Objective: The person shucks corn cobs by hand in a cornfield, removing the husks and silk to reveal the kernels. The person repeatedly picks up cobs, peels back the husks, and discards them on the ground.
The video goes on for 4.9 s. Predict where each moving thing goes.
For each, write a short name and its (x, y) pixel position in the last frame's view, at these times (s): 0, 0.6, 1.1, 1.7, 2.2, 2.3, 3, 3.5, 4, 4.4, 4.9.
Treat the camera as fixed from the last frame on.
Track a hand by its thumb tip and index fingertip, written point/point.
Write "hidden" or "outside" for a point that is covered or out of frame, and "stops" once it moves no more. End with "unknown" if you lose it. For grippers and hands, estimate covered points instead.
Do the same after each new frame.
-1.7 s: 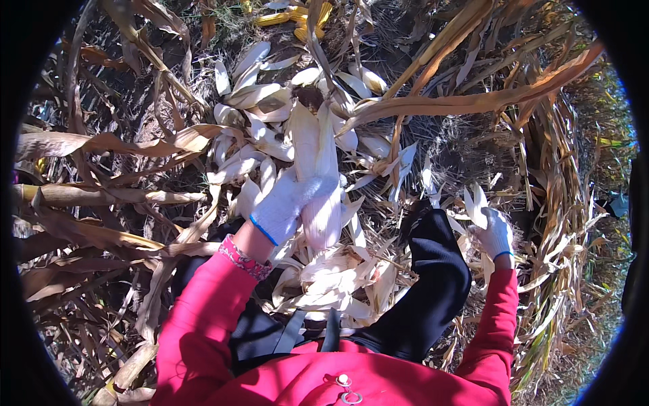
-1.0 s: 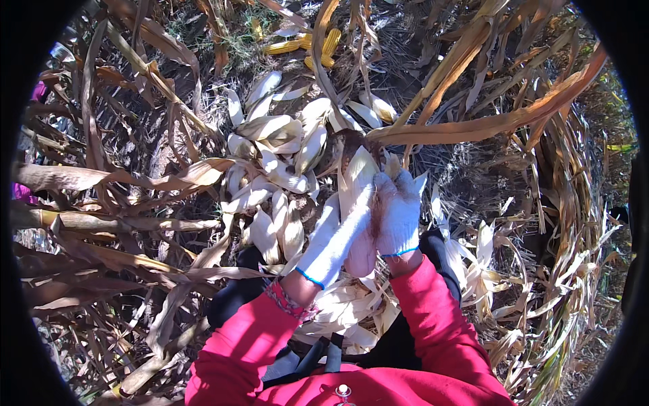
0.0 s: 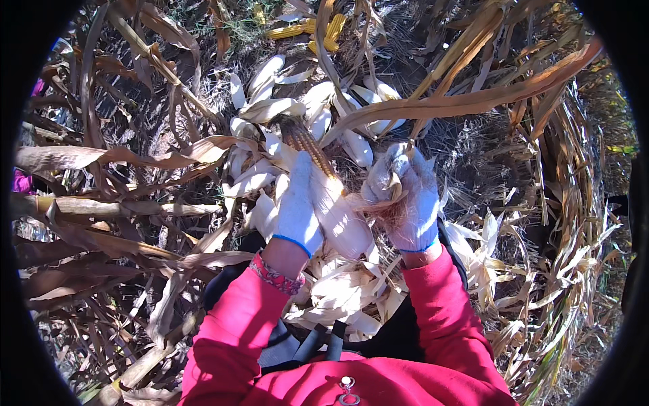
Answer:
corn cob with dark silk: (327, 191) (288, 170) (327, 177) (331, 189) (373, 206) (373, 216) (323, 191) (322, 184) (367, 202) (351, 194) (351, 201)
left hand: (300, 157)/(320, 154) (260, 145)/(285, 147) (342, 181)/(324, 171) (330, 184)/(337, 192) (354, 215)/(358, 211) (368, 238)/(363, 223) (307, 184)/(325, 187) (314, 181)/(323, 182) (359, 236)/(357, 216) (363, 231)/(363, 222) (364, 228)/(363, 219)
right hand: (392, 164)/(384, 157) (352, 242)/(354, 217) (313, 246)/(317, 245) (337, 266)/(335, 247) (371, 190)/(374, 170) (376, 183)/(376, 169) (350, 220)/(348, 206) (358, 194)/(357, 181) (361, 187)/(371, 174) (362, 178)/(361, 168) (390, 156)/(380, 157)

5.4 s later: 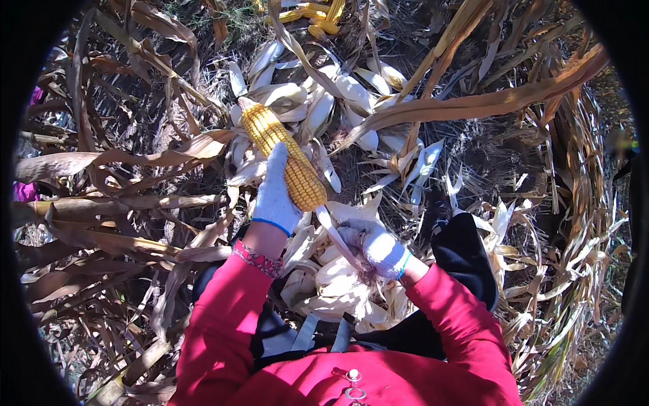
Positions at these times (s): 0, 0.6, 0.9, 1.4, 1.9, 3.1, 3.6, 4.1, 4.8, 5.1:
corn cob with dark silk: (284, 155) (324, 175) (330, 176) (348, 213) (313, 63) hidden hidden hidden hidden hidden
corn cob in pale husk: hidden hidden hidden hidden hidden (342, 208) (345, 266) (353, 176) (347, 180) (337, 186)
left hand: (276, 151)/(296, 150) (322, 164)/(334, 172) (315, 159)/(339, 172) (346, 177)/(348, 180) (391, 214)/(385, 222) (272, 140)/(280, 137) (284, 144)/(290, 135) (354, 176)/(344, 169) (358, 191)/(348, 173) (348, 180)/(348, 166)
right hand: (342, 220)/(335, 221) (323, 248)/(327, 242) (330, 291)/(319, 265) (346, 213)/(335, 215) (341, 65)/(334, 72) (340, 210)/(347, 200) (355, 270)/(356, 251) (365, 164)/(354, 159) (351, 153)/(345, 145) (372, 144)/(364, 143)

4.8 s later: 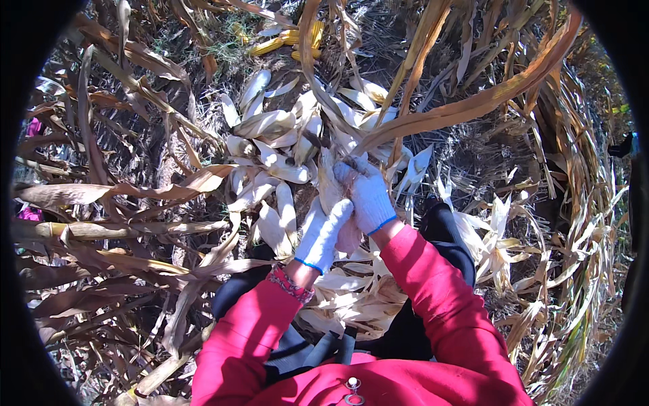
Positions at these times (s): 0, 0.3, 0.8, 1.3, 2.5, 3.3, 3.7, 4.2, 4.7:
corn cob in pale husk: (337, 193) (328, 199) (263, 180) (317, 181) (375, 152) (298, 183) (311, 186) (315, 196) (313, 211)
left hand: (347, 202)/(339, 187) (337, 192)/(338, 180) (248, 161)/(264, 161) (294, 179)/(308, 177) (343, 209)/(339, 202) (318, 183)/(311, 178) (324, 185)/(318, 181) (312, 181)/(324, 183) (298, 179)/(315, 182)
right hand: (338, 168)/(332, 162) (357, 158)/(350, 158) (326, 208)/(315, 215) (310, 230)/(323, 190) (373, 152)/(370, 147) (328, 227)/(339, 203) (319, 252)/(323, 249) (344, 258)/(350, 253) (345, 251)/(336, 231)

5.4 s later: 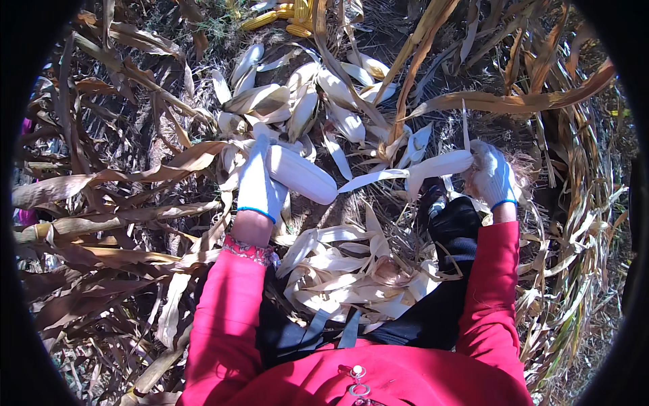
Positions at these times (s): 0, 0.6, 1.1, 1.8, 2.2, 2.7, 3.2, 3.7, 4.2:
corn cob in pale husk: (294, 171) (285, 173) (300, 179) (318, 169) (319, 166) (344, 154) (357, 146) (356, 170) (320, 171)
torn corn husk: (438, 166) (427, 158) hidden hidden hidden hidden hidden hidden hidden
left hand: (261, 138)/(270, 139) (254, 136)/(265, 137) (267, 132)/(287, 137) (302, 154)/(311, 161) (297, 152)/(305, 160) (306, 160)/(316, 155) (347, 190)/(341, 186) (351, 214)/(330, 181) (327, 172)/(343, 169)
right hand: (464, 172)/(473, 145) (455, 173)/(454, 155) (348, 215)/(344, 207) (323, 212)/(338, 169) (322, 208)/(336, 165) (362, 144)/(335, 152) (365, 142)/(351, 139) (381, 118)/(366, 128) (382, 117)/(372, 131)

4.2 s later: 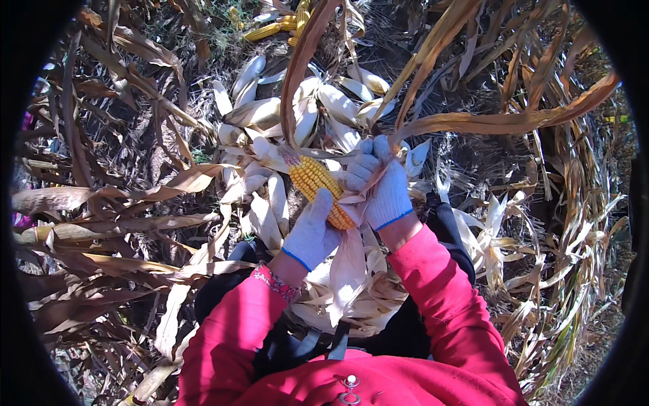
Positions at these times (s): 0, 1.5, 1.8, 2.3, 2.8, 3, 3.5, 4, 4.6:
corn cob in pale husk: (319, 191) (330, 174) (318, 222) (295, 115) (279, 31) stops
thick corn cob in pale husk: (264, 221) (264, 221) (264, 221) (264, 221) (277, 237) (294, 239) (292, 238) (297, 209) (320, 193)
left hand: (326, 191)/(341, 187) (319, 201)/(297, 178) (350, 211)/(343, 195) (336, 186)/(330, 174) (346, 194)/(342, 184) (345, 193)/(343, 182) (211, 153)/(227, 145) (216, 167)/(224, 156) (335, 209)/(324, 196)
right hand: (381, 137)/(371, 151) (333, 204)/(313, 193) (307, 210)/(303, 217) (258, 173)/(266, 162) (280, 226)/(288, 216) (318, 212)/(323, 205) (300, 236)/(294, 227) (305, 221)/(304, 212) (326, 192)/(336, 157)

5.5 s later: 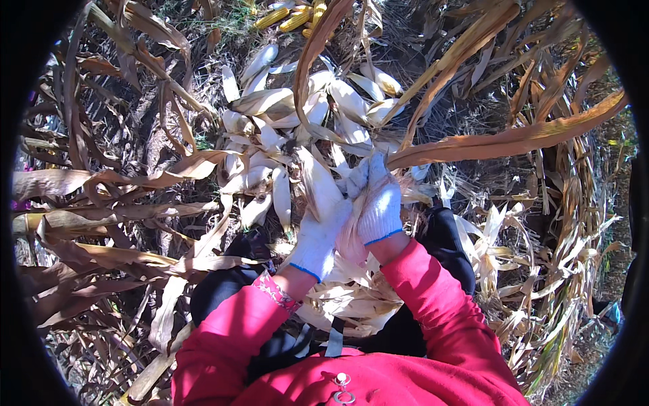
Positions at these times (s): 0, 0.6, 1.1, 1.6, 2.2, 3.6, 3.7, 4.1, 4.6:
thick corn cob in pale husk: (329, 203) (288, 181) (339, 215) (273, 176) (281, 180) (288, 185) (298, 182) (365, 248) (297, 204)
bunch of corn husks: hidden hidden hidden (333, 250) (325, 257) (327, 266) (329, 274) hidden hidden
left hand: (342, 206)/(336, 195) (301, 184)/(298, 168) (349, 222)/(343, 202) (256, 163)/(264, 154) (260, 166)/(274, 149) (274, 163)/(280, 161) (289, 168)/(296, 162) (376, 270)/(370, 229) (288, 190)/(279, 170)
right hand: (376, 153)/(367, 173) (341, 196)/(358, 174) (364, 175)/(356, 174) (331, 206)/(337, 199) (313, 228)/(320, 203) (309, 236)/(317, 202) (306, 248)/(308, 209) (307, 275)/(300, 257) (316, 261)/(318, 249)

